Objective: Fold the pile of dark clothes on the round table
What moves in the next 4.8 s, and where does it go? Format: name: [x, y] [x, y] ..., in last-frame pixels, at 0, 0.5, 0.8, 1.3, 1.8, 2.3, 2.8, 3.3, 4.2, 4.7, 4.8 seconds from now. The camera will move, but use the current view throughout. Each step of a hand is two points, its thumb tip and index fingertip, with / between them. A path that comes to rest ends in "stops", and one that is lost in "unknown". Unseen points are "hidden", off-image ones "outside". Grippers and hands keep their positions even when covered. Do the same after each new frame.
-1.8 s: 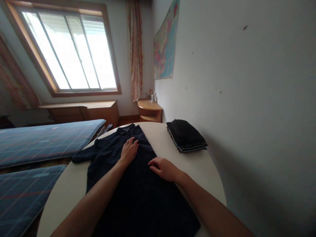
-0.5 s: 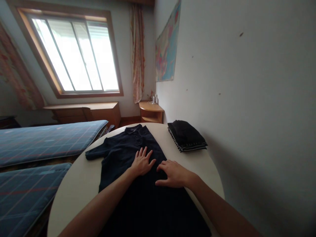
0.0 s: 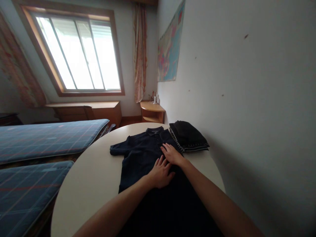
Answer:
navy polo shirt: [158, 183] [153, 177] [152, 176] [153, 176] [152, 177] [152, 176] [152, 173] [149, 174] [160, 172] stops
left hand: [175, 174]/[175, 164] [118, 146]/[116, 140] [116, 148]/[115, 143] [135, 133]/[133, 127] [126, 155]/[131, 152] [125, 151]/[128, 151] [127, 150]/[126, 146] [130, 151]/[130, 149] [152, 163]/[155, 156] [155, 169]/[154, 155] [152, 167]/[152, 155]

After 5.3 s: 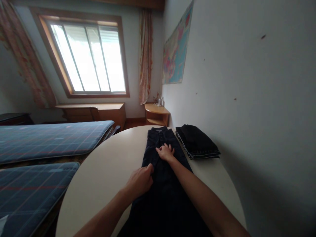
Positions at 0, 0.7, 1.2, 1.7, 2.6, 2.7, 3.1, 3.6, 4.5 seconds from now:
navy polo shirt: [164, 179] [170, 181] [172, 182] [172, 178] [176, 180] [173, 179] [169, 174] stops
left hand: [149, 177]/[153, 174] [159, 187]/[166, 182] [157, 207]/[162, 207] [171, 213]/[179, 216] [171, 199]/[179, 186] [165, 188]/[170, 173] [164, 188]/[167, 170] stops
right hand: [157, 148]/[159, 150] [163, 152]/[164, 151] [164, 150]/[165, 151] [165, 148]/[166, 151] [162, 151]/[164, 150] [161, 148]/[163, 148] [155, 140]/[156, 139] [155, 139]/[155, 135] [148, 140]/[150, 137]

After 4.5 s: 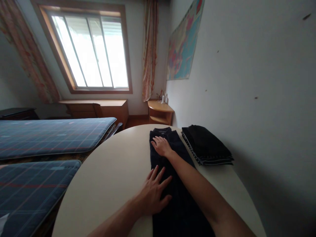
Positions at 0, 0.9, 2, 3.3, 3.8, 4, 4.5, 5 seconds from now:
navy polo shirt: [174, 179] [168, 183] [172, 185] [173, 188] [168, 168] [167, 168] [169, 196] [169, 195]
left hand: [170, 200]/[172, 177] [157, 178]/[157, 165] outside/[173, 234] [140, 215]/[156, 210] [150, 169]/[155, 164] [151, 172]/[155, 169] [146, 203]/[153, 199] [144, 175]/[148, 172]
right hand: [152, 142]/[154, 138] [159, 157]/[161, 149] outside/[172, 212] [216, 236]/[196, 223] [182, 164]/[179, 161] [180, 168]/[178, 167] [185, 203]/[185, 200] [186, 174]/[185, 173]

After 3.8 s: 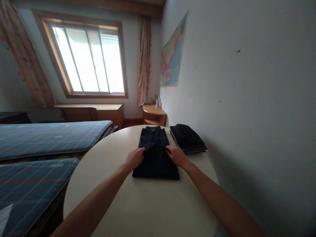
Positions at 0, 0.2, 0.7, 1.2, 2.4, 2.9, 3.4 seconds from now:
navy polo shirt: [156, 155] [155, 155] [155, 173] [154, 170] [154, 188] [152, 170] [152, 175]
left hand: [141, 155]/[146, 152] [142, 158]/[146, 157] [137, 178]/[143, 176] [136, 156]/[139, 155] [135, 167]/[136, 166] [136, 136]/[137, 136] [136, 142]/[137, 143]
right hand: [166, 151]/[165, 150] [166, 155]/[164, 155] [167, 176]/[166, 175] [167, 155]/[168, 155] [166, 167]/[166, 167] [164, 137]/[163, 135] [161, 141]/[160, 140]

